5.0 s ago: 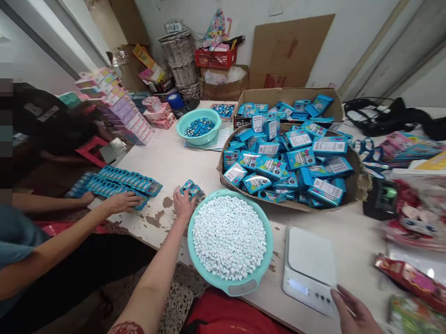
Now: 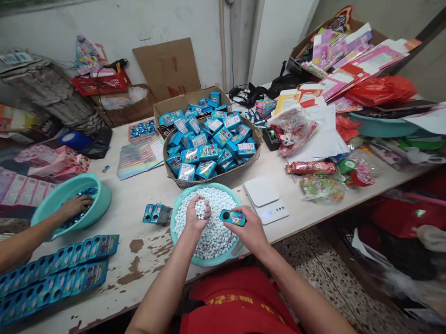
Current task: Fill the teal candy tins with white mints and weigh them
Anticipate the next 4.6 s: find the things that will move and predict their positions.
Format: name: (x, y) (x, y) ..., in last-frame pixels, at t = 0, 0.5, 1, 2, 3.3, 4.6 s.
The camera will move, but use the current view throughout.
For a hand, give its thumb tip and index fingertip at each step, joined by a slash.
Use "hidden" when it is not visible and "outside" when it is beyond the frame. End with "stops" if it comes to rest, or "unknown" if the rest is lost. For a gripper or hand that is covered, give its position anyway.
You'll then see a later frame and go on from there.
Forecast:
teal candy tin: (233, 218) (217, 215) (219, 213) (214, 203) (232, 214) (218, 210)
left hand: (201, 196)/(202, 200) (203, 190)/(202, 195) (212, 187)/(210, 194) unknown
right hand: (226, 223)/(231, 214) (210, 219)/(212, 211) (214, 217)/(217, 208) (208, 209)/(217, 199) (223, 216)/(230, 207) (209, 212)/(213, 204)

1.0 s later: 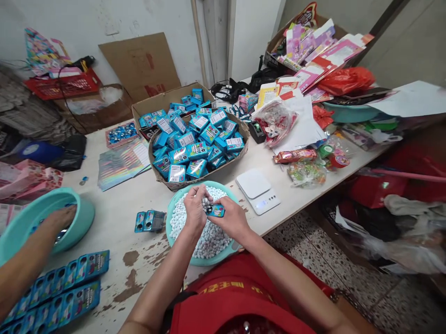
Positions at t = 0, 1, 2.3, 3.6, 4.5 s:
teal candy tin: (215, 211) (209, 201) (228, 209) (214, 208) (260, 179)
right hand: (211, 215)/(213, 206) (204, 209)/(212, 196) (220, 212)/(225, 203) (205, 211)/(209, 203) (257, 178)/(261, 171)

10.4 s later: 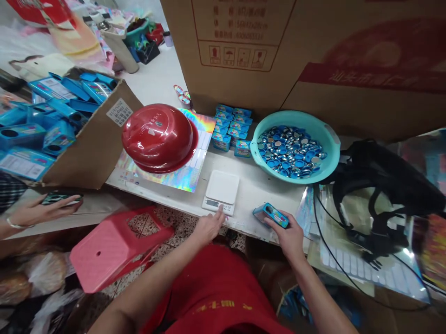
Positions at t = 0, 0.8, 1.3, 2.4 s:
teal candy tin: (272, 216) (276, 218) (277, 211) (265, 195)
left hand: (217, 223)/(223, 217) (216, 222)/(219, 220) (202, 193)/(204, 195) (155, 221)/(73, 232)
right hand: (267, 217)/(275, 212) (270, 217)/(279, 213) (273, 211)/(282, 206) (262, 201)/(269, 191)

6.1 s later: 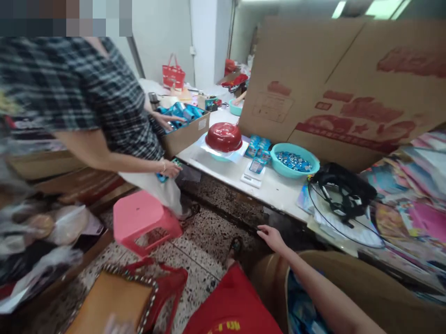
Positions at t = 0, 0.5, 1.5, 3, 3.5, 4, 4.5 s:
teal candy tin: (256, 166) (256, 166) (257, 163) (258, 163) (258, 163) (261, 163) (267, 165)
handful of white mints: hidden (251, 150) (262, 144) (235, 192) (238, 179) (250, 164) (259, 166)
right hand: (259, 231)/(256, 229) (266, 166)/(273, 162) (259, 159)/(261, 155) (283, 184)/(283, 187) (274, 178)/(276, 178) (265, 161)/(264, 156) (272, 164)/(270, 159)

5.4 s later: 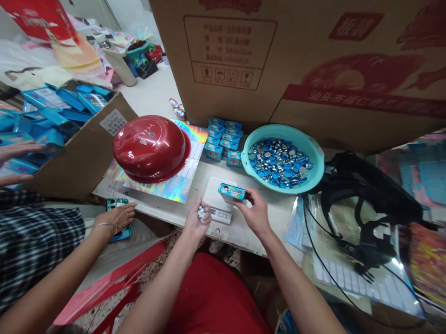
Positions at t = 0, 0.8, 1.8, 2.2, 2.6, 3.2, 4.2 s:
teal candy tin: (232, 192) (224, 191) (218, 199) (223, 200) (222, 194) stops
handful of white mints: (203, 214) (192, 243) (208, 204) (210, 205) (203, 204) (186, 245) (190, 240)
left hand: (202, 196)/(205, 205) (196, 230)/(197, 233) (198, 192)/(207, 192) (203, 190)/(209, 193) (205, 194)/(204, 193) (188, 226)/(190, 234) (195, 225)/(196, 228)
right hand: (234, 199)/(239, 190) (261, 220)/(265, 214) (224, 204)/(213, 197) (227, 204)/(220, 196) (224, 199)/(223, 190) (250, 207)/(255, 200) (244, 228)/(246, 223)

